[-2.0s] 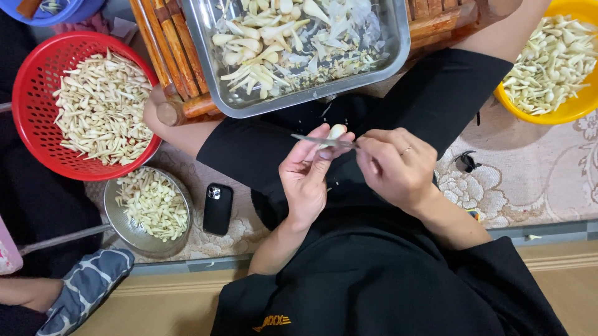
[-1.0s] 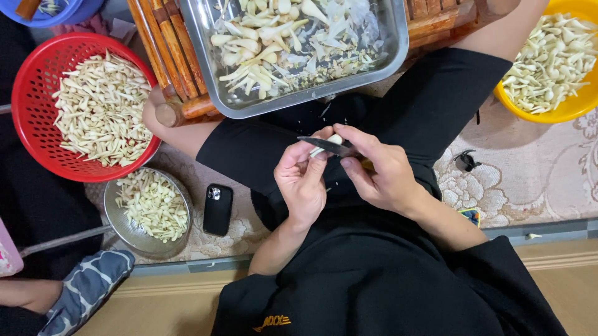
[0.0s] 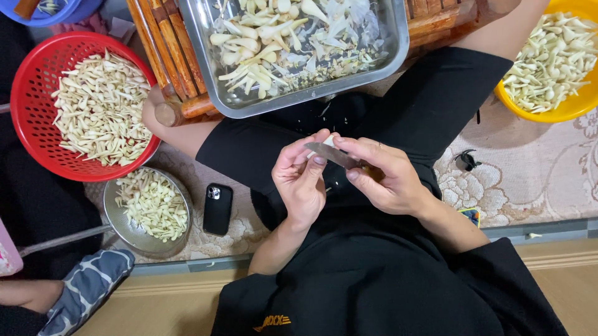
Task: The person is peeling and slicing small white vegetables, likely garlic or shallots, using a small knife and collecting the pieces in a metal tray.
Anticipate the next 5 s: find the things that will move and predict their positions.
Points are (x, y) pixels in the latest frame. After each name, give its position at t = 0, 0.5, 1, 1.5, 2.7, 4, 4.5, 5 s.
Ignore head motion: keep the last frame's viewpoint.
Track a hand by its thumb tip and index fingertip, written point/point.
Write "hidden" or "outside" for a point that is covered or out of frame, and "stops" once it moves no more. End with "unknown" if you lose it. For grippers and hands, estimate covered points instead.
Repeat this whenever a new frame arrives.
small paring knife: (340, 158) (339, 161) (333, 156) (340, 155) (340, 172) (337, 182) (334, 173) (343, 58)
small white shallot bulb: (326, 143) (320, 145) (322, 143) (317, 149) (321, 158) (326, 170) (330, 165) (324, 162)
left hand: (323, 156)/(312, 138) (317, 156)/(308, 137) (318, 156)/(309, 138) (320, 156)/(318, 135) (321, 166)/(317, 154) (336, 180)/(329, 173) (342, 172)/(334, 159) (337, 171)/(321, 155)
right hand: (348, 170)/(336, 142) (352, 178)/(340, 149) (347, 167)/(333, 149) (365, 165)/(337, 141) (356, 182)/(335, 153) (353, 187)/(337, 175) (348, 180)/(339, 171) (361, 93)/(372, 57)

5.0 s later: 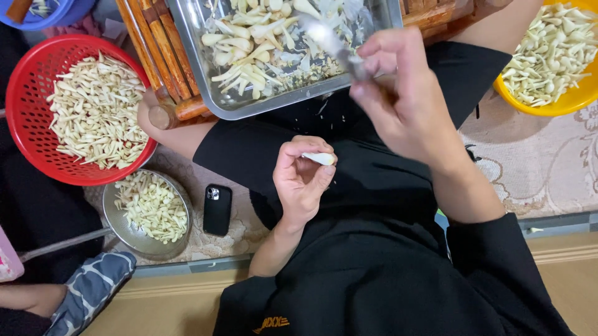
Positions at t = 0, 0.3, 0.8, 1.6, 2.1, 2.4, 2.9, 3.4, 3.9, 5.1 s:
small paring knife: (338, 50) (354, 43) (355, 59) (353, 135) (352, 174) (346, 185) (343, 186) (369, 157) (363, 147) (334, 166)
small white shallot bulb: (321, 158) (324, 155) (336, 156) hidden hidden hidden hidden hidden hidden hidden
small white shallot bulb: hidden hidden hidden hidden (313, 162) (324, 170) (323, 174) (346, 164) (343, 162) (320, 161)
left hand: (335, 167)/(318, 151) (334, 166)/(324, 153) (348, 167)/(338, 156) (245, 104)/(217, 75) (307, 163)/(301, 159) (329, 176)/(325, 167) (336, 183)/(320, 174) (347, 170)/(345, 154) (344, 163)/(354, 154) (331, 165)/(328, 154)
right hand: (357, 87)/(367, 49) (372, 82)/(367, 12) (372, 96)/(369, 32) (571, 68)/(569, 84) (381, 183)/(353, 163) (362, 190)/(337, 167) (360, 194)/(333, 166) (352, 167)/(353, 162) (358, 168)/(354, 168) (359, 170)/(339, 157)

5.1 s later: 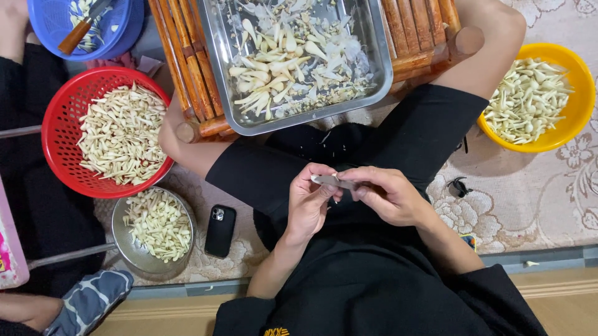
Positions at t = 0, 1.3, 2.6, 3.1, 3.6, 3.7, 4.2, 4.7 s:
small paring knife: (338, 183) (335, 181) (395, 184) (376, 194) (383, 198) (383, 195) (385, 199) (389, 180)
small white shallot bulb: (325, 179) (316, 178) (361, 186) (353, 186) (354, 187) (356, 189) (361, 203) (348, 192)
left hand: (335, 183)/(333, 173) (302, 165)/(309, 165) (358, 193)/(352, 179) (352, 193)/(355, 180) (352, 192)/(353, 182) (356, 191)/(353, 183) (357, 208)/(358, 205) (342, 194)/(341, 189)
right hand: (361, 188)/(342, 175) (321, 191)/(322, 173) (381, 195)/(377, 190) (385, 202)/(379, 197) (385, 205)/(375, 193) (378, 204)/(375, 190) (386, 205)/(384, 201) (363, 190)/(363, 188)

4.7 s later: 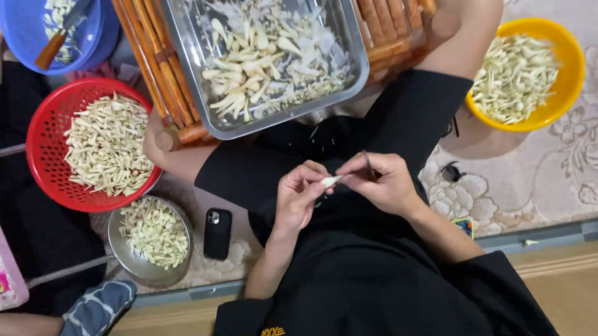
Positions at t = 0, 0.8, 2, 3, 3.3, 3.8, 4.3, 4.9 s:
small paring knife: (368, 166) (368, 157) (315, 158) (309, 76) (314, 63) (276, 43) (280, 30) (319, 83)
small white shallot bulb: (330, 181) (331, 167) (294, 161) (345, 161) hidden hidden hidden hidden
left hand: (324, 184)/(323, 179) (332, 167)/(329, 165) (313, 154)/(309, 151) (344, 165)/(342, 164) (441, 186)/(450, 172) (457, 206)/(474, 181) (315, 133)/(314, 129) (286, 116)/(276, 100)
right hand: (344, 178)/(343, 176) (340, 174)/(335, 164) (326, 163)/(312, 148) (328, 103)/(331, 80) (344, 84)/(322, 46) (301, 62)/(301, 58) (292, 68)/(296, 64) (291, 124)/(289, 108)

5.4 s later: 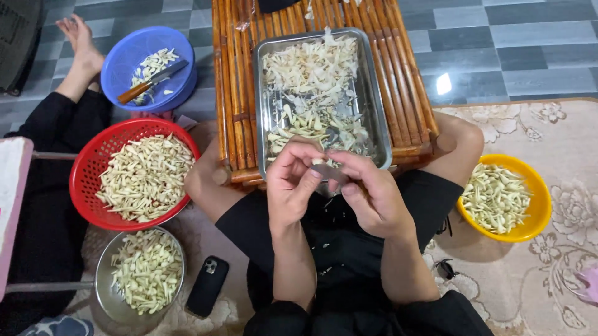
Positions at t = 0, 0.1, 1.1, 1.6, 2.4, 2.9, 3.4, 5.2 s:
small paring knife: (333, 175) (329, 176) (332, 184) hidden hidden (340, 152) (332, 161) (358, 143)
small white shallot bulb: (319, 161) (318, 162) hidden hidden hidden (323, 147) (324, 148) (316, 142)
left hand: (318, 166)/(321, 155) (319, 169)/(319, 158) (308, 183)/(307, 172) unknown
right hand: (343, 183)/(329, 154) (338, 183)/(326, 154) (354, 205)/(348, 179) (370, 184)/(367, 164) (384, 167)/(378, 140) (351, 169)/(342, 137) (338, 173)/(331, 148) (365, 165)/(364, 144)

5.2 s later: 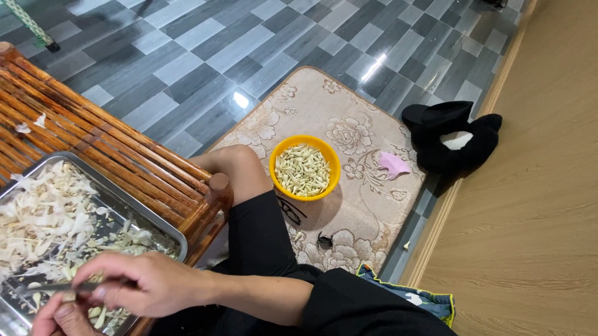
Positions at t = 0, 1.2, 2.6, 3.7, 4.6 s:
small paring knife: (70, 287) (117, 257) (67, 317) (79, 291) (68, 301)
small white shallot bulb: (69, 296) (101, 292) (49, 333) (77, 305) (74, 301)
left hand: (62, 309)/(64, 295) (112, 293)/(97, 286) (76, 311)/(63, 308) (89, 295)/(87, 295) (52, 306)/(54, 292)
right hand: (103, 294)/(81, 281) (112, 285)/(112, 285) (97, 309)/(54, 311) (102, 292)/(79, 287) (103, 297)/(57, 293)

